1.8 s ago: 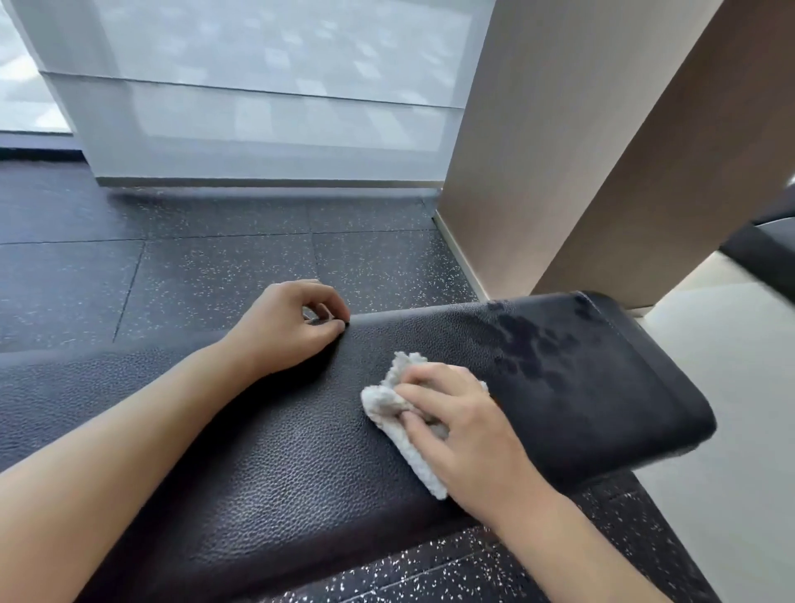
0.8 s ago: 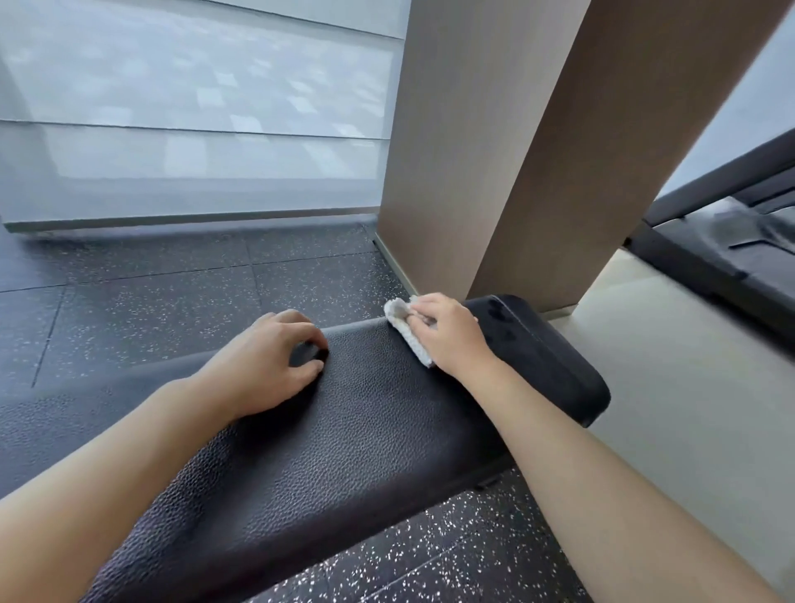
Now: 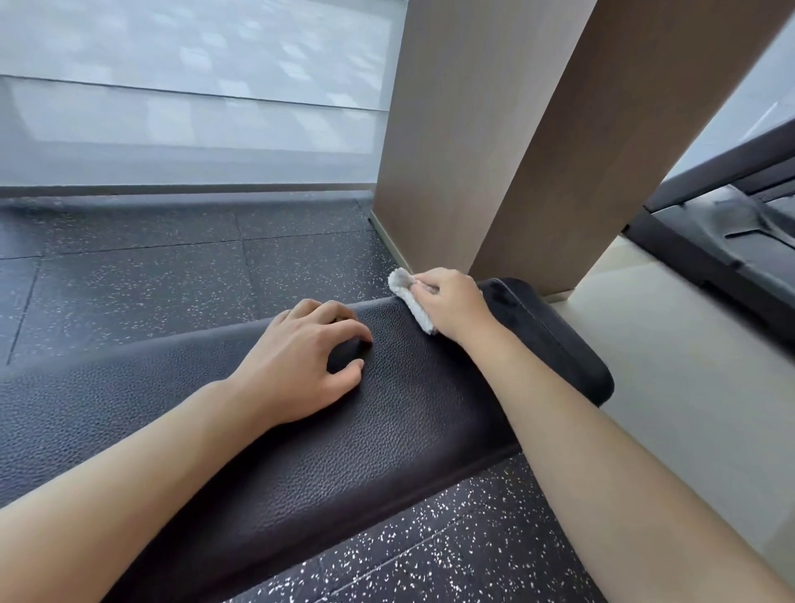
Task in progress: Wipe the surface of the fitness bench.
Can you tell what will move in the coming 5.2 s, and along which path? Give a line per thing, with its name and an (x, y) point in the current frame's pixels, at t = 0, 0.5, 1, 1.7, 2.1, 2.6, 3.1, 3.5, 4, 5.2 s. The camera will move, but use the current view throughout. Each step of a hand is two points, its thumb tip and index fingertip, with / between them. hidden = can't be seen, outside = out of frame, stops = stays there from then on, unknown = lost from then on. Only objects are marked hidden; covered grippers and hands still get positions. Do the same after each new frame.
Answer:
small white towel: (412, 298) (446, 422) (415, 444) (468, 412) (456, 440) (431, 311) (488, 362) (465, 317) (492, 297) (554, 396)
left hand: (363, 362)/(375, 341) (389, 371)/(402, 351) (374, 364)/(390, 353) (389, 362)/(410, 354) (385, 358)/(408, 351) (384, 358)/(409, 350) (435, 360)/(453, 354) (431, 355)/(448, 347) (428, 356)/(444, 346) (456, 363)/(469, 356)
right hand: (417, 285)/(409, 284) (447, 417)/(434, 395) (417, 441)/(400, 420) (474, 406)/(460, 386) (454, 437)/(438, 411) (438, 306)/(429, 296) (494, 359)/(483, 342) (475, 314)/(463, 308) (499, 288)/(489, 282) (555, 394)/(546, 368)

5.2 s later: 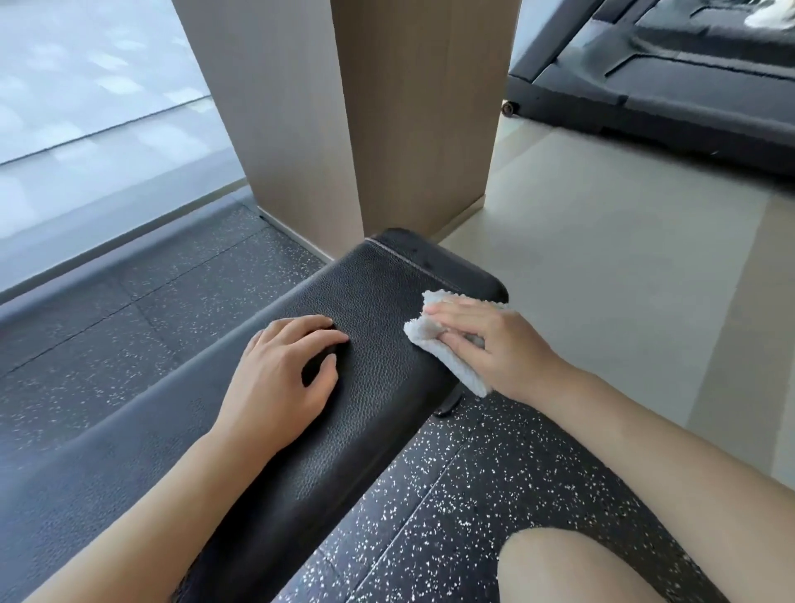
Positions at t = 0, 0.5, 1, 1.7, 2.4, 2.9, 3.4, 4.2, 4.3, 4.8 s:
small white towel: (445, 339) (382, 297) (404, 259) (437, 272) (418, 336) (376, 292) (354, 277) (246, 443) (295, 447) (274, 470)
left hand: (331, 358)/(347, 342) (330, 357)/(347, 341) (380, 353)/(391, 334) (381, 349)/(391, 329) (366, 349)/(378, 328) (362, 351)/(371, 332) (363, 350)/(367, 337) (211, 391)/(212, 351) (215, 393)/(212, 350) (259, 380)/(247, 328)
right hand: (444, 337)/(428, 315) (390, 291)/(376, 287) (405, 253)/(398, 244) (430, 266)/(418, 253) (419, 329)/(410, 322) (372, 287)/(374, 279) (359, 271)/(359, 270) (240, 442)/(232, 436) (288, 451)/(275, 442) (265, 475)/(253, 468)

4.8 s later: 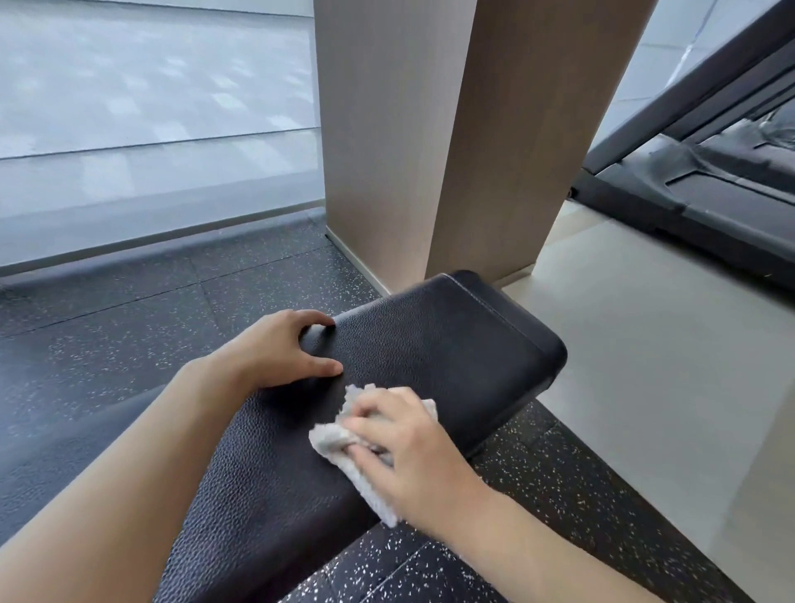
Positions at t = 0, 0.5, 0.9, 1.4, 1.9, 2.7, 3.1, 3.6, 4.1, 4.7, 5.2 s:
small white towel: (353, 448) (390, 397) (454, 326) (198, 467) (311, 404) outside (289, 360) outside outside (252, 422) (470, 341)
left hand: (342, 369)/(336, 323) (365, 362)/(357, 317) (370, 349)/(366, 314) (215, 386)/(219, 367) (233, 422)/(238, 370) outside outside outside outside outside (279, 411)/(287, 379)
right hand: (346, 449)/(334, 441) (392, 387)/(382, 382) (458, 320)/(457, 317) (188, 461)/(186, 452) (309, 399)/(300, 391) outside (285, 354)/(284, 349) outside outside (247, 423)/(240, 405) (472, 336)/(470, 326)

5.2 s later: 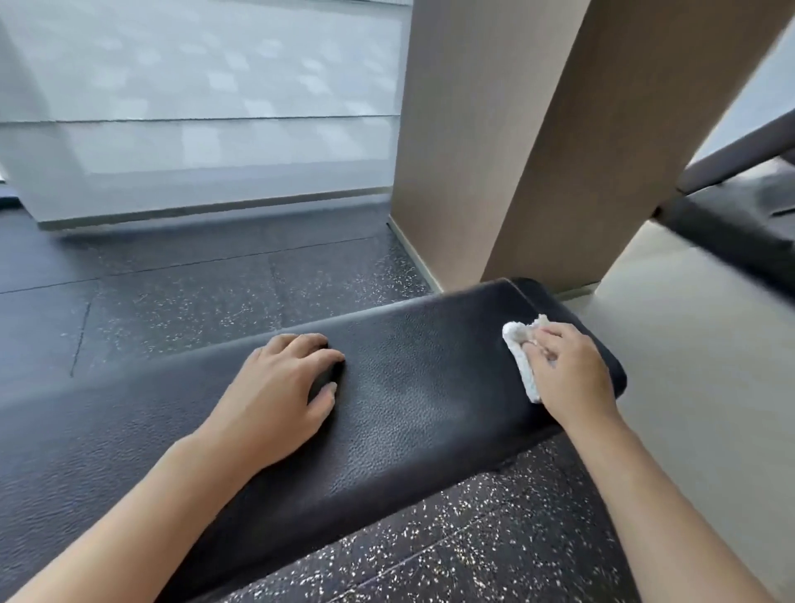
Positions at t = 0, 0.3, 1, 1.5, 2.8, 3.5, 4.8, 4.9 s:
small white towel: (524, 351) (488, 320) (443, 299) (511, 318) (406, 353) (429, 278) hidden hidden
left hand: (332, 384)/(342, 355) (370, 367)/(383, 342) (350, 368)/(367, 354) (356, 366)/(366, 356) (344, 371)/(357, 362) (306, 282)/(316, 280) unknown
right hand: (527, 346)/(526, 335) (496, 312)/(491, 310) (443, 289)/(436, 287) (518, 310)/(514, 306) (404, 353)/(396, 342) (429, 264)/(426, 251) unknown

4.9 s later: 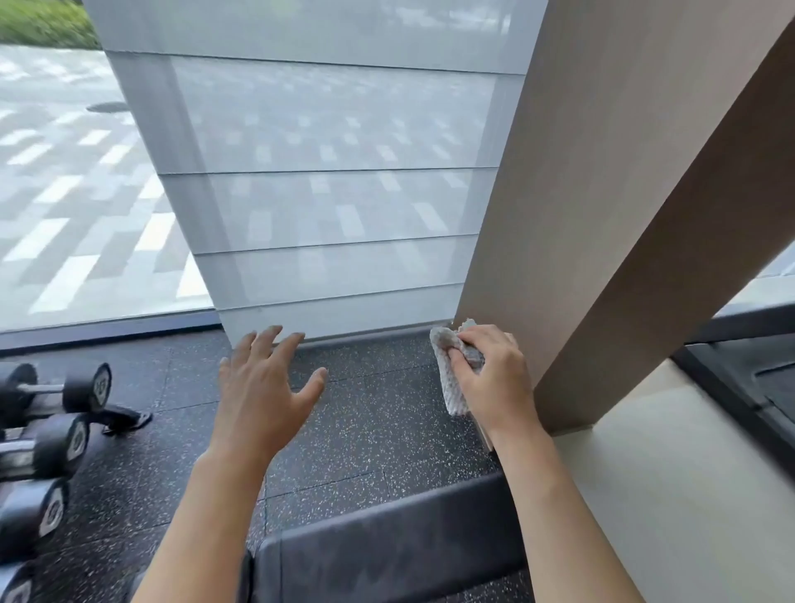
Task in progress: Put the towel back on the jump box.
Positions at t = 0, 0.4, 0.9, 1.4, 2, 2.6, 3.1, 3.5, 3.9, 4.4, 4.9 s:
small white towel: (453, 363) (421, 333) (326, 415) outside hidden hidden hidden hidden hidden hidden hidden
left hand: (324, 370)/(301, 333) (290, 363)/(257, 333) (178, 545)/(110, 532) unknown
right hand: (454, 352)/(457, 338) (416, 323)/(417, 307) (316, 406)/(311, 393) outside unknown

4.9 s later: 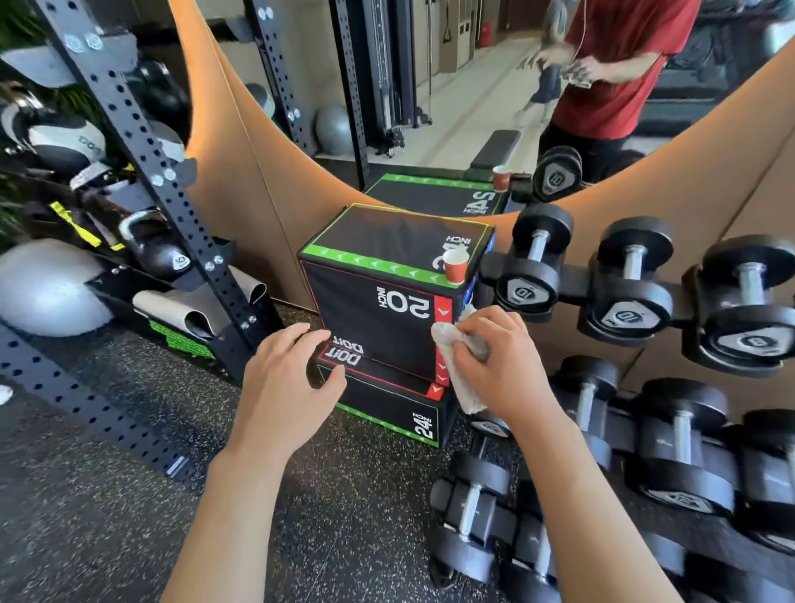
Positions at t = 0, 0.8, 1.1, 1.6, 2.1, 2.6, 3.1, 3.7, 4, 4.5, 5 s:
small white towel: (460, 358) (376, 272) (340, 255) (344, 239) (379, 227) (380, 241) (367, 250) (375, 250) (381, 250) (374, 234) (367, 240)
left hand: (339, 365)/(327, 331) (294, 260)/(293, 241) (268, 244)/(268, 227) (282, 232)/(285, 218) (328, 215)/(330, 205) (343, 228)/(346, 220) (347, 241)/(353, 236) (369, 249)/(372, 247) (372, 246)/(374, 247) (359, 226)/(359, 224) (356, 228)/(352, 229)
right hand: (461, 343)/(457, 335) (375, 261)/(377, 254) (340, 244)/(341, 239) (343, 230)/(345, 227) (379, 220)/(381, 218) (381, 235)/(384, 234) (368, 245)/(375, 243) (386, 250)/(388, 249) (392, 257)/(391, 254) (397, 244)/(394, 239) (384, 241)/(392, 241)

